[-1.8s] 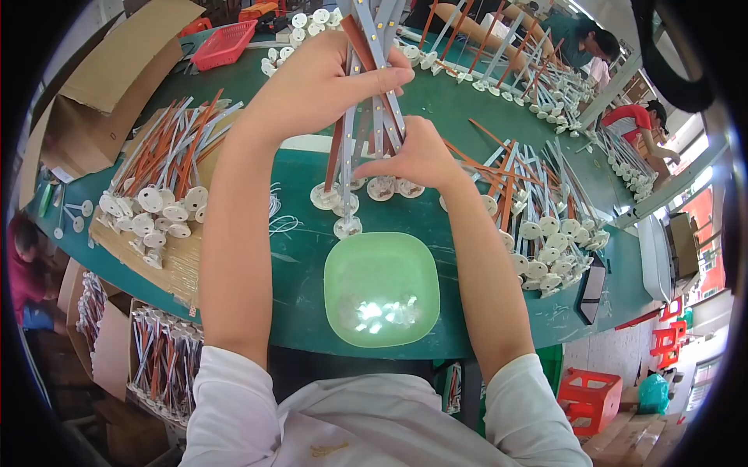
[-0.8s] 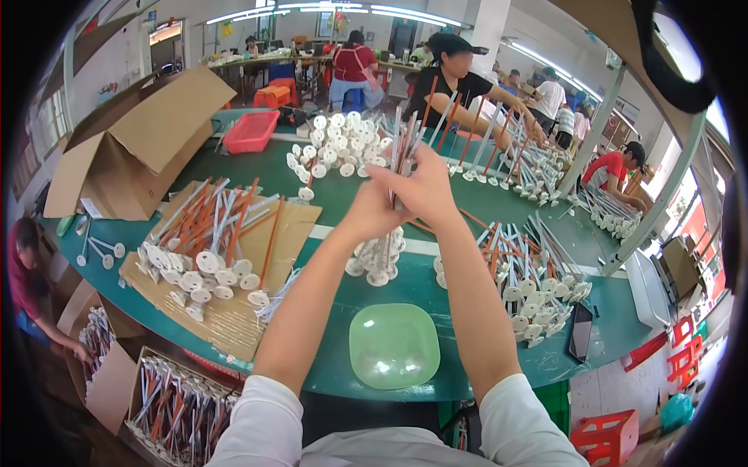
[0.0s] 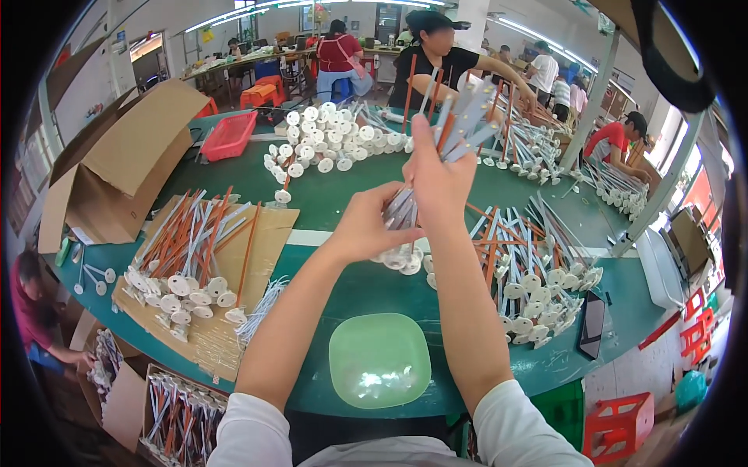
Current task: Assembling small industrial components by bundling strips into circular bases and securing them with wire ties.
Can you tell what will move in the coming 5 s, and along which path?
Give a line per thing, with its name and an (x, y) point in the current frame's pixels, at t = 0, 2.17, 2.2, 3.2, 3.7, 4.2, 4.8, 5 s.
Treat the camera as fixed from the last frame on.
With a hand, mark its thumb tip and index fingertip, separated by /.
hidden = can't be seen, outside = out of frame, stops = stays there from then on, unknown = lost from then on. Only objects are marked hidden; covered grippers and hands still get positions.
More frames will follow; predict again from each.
bundle of grey and orange LED strips with white round bases: (430, 177) (404, 190) (398, 192) (195, 212) (212, 208) (206, 180) (325, 163) (381, 166)
white wire tie: hidden hidden hidden (280, 302) (283, 300) (270, 283) (441, 146) (414, 171)
left hand: (420, 228)/(411, 207) (404, 195)/(410, 207) (404, 193)/(409, 208) (155, 127)/(179, 146) (174, 131)/(195, 145) (196, 127)/(213, 133) (322, 157)/(351, 175) (373, 188)/(393, 189)
right hand: (407, 121)/(414, 148) (389, 140)/(393, 174) (390, 139)/(394, 174) (308, 303)/(302, 302) (301, 303)/(305, 303) (293, 284)/(297, 288) (455, 154)/(446, 149) (434, 180)/(421, 163)

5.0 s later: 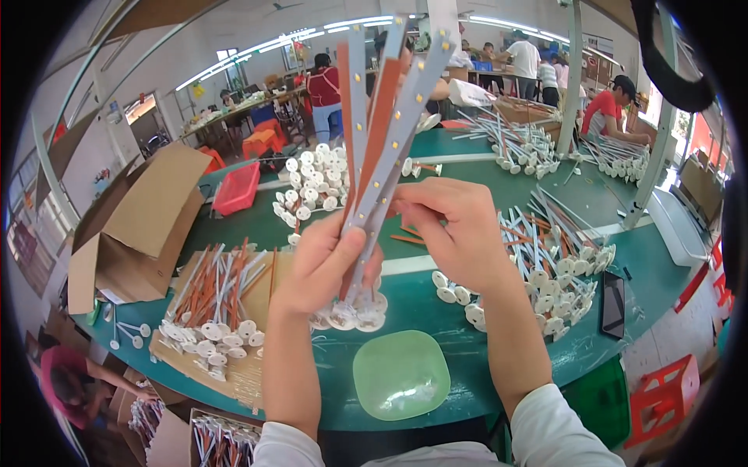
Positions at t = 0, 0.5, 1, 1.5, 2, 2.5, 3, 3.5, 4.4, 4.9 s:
bundle of grey and orange LED strips with white round bases: (365, 204) (374, 188) (384, 193) (378, 192) (379, 198) (363, 197) (369, 208) (348, 200) (347, 205) (343, 209)
white wire tie: (392, 203) (379, 203) (373, 215) (378, 194) (386, 202) (371, 198) (381, 231) (361, 223) (363, 219) (359, 213)
left hand: (359, 225)/(381, 221) (380, 209)/(380, 192) (394, 226)/(393, 210) (379, 211)/(392, 208) (374, 207)/(392, 204) (363, 196)/(371, 207) (365, 211)/(377, 222) (345, 206)/(356, 223) (342, 200)/(353, 217) (344, 208)/(353, 222)
right hand: (412, 207)/(396, 195) (399, 217)/(392, 195) (395, 217)/(384, 210) (397, 189)/(386, 187) (400, 196)/(393, 191) (382, 217)/(396, 187) (395, 231)/(389, 216) (366, 208)/(366, 203) (367, 210)/(366, 206) (364, 223)/(359, 231)

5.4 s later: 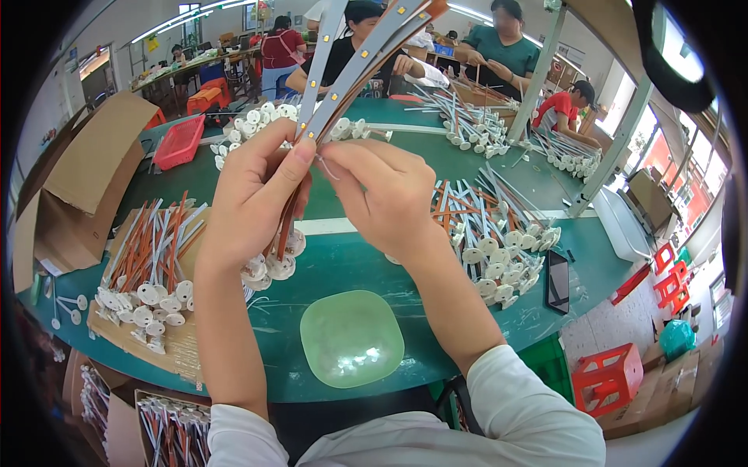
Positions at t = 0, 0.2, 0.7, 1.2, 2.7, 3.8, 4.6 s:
bundle of grey and orange LED strips with white round bases: (306, 142) (304, 145) (294, 145) (316, 163) outside (199, 461) (187, 461)
white wire tie: (323, 163) (320, 164) (320, 167) (322, 183) hidden hidden hidden
left hand: (307, 141)/(312, 158) (304, 145)/(311, 158) (288, 137)/(308, 130) (305, 156)/(325, 153) (169, 457)/(175, 454) (227, 460)/(236, 455) (234, 432)/(213, 436)
right hand: (333, 164)/(331, 149) (326, 176)/(326, 165) (341, 165)/(345, 135) (331, 198)/(336, 214) (479, 291)/(488, 285) (491, 287)/(497, 282) (471, 297)/(484, 295)

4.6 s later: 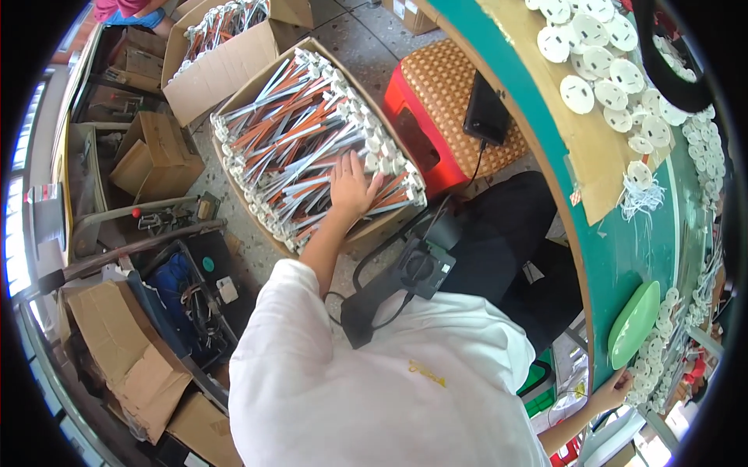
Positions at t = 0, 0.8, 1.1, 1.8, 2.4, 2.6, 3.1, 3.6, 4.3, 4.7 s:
bundle of grey and orange LED strips with white round bases: hidden (670, 86) (670, 86) (662, 87) (665, 127) (687, 140) hidden hidden hidden hidden
left hand: (383, 174)/(352, 151) (390, 109)/(388, 103) (597, 67)/(584, 43) (577, 60)/(560, 41) (572, 59)/(553, 48) (571, 58)/(553, 49) (602, 29)/(593, 24) (589, 0)/outside unknown
right hand: (625, 367)/(622, 372) (650, 387)/(645, 390) (698, 189)/(692, 192) (639, 51)/(639, 55) (635, 112)/(643, 118) (676, 105)/(671, 104) unknown

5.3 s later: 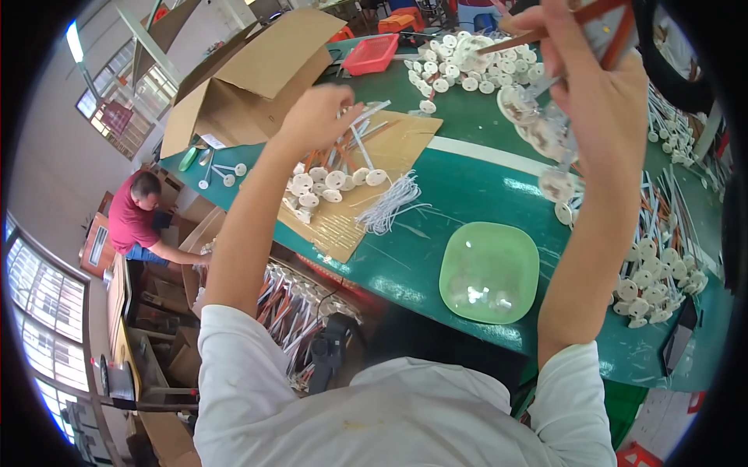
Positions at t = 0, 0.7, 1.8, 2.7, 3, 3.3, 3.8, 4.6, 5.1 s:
bundle of grey and orange LED strips with white round bases: hidden hidden hidden hidden hidden (498, 104) (495, 112) (505, 127) (486, 111)
handful of grey LED strips with white bases: hidden (321, 127) (286, 118) (254, 101) (360, 75) (446, 112) hidden hidden hidden
left hand: (360, 112)/(351, 107) (327, 131)/(312, 135) (293, 120)/(286, 125) (262, 105)/(258, 111) (384, 60)/(385, 68) (467, 107)/(470, 112) (481, 124)/(484, 108) (532, 88)/(536, 93) (529, 83)/(524, 86)

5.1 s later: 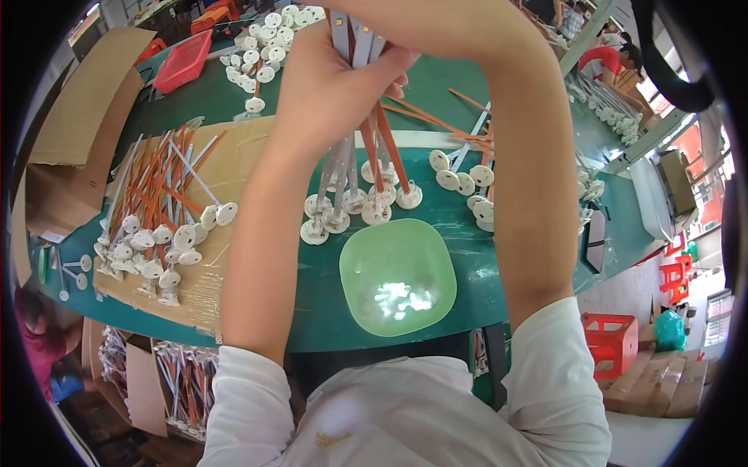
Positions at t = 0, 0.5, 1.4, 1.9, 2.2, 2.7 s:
bundle of grey and orange LED strips with white round bases: (360, 99) (364, 108) (354, 107) (455, 72) (442, 70) (457, 74)
left hand: (415, 49)/(404, 53) (417, 34)/(398, 4) (399, 1)/(399, 6) (447, 112)/(421, 60) (444, 134)/(429, 121) (458, 102)/(447, 116)
right hand: outside (255, 14)/(330, 23) (340, 159)/(330, 104) (442, 14)/(435, 56) (445, 18)/(417, 37) (450, 21)/(429, 10)

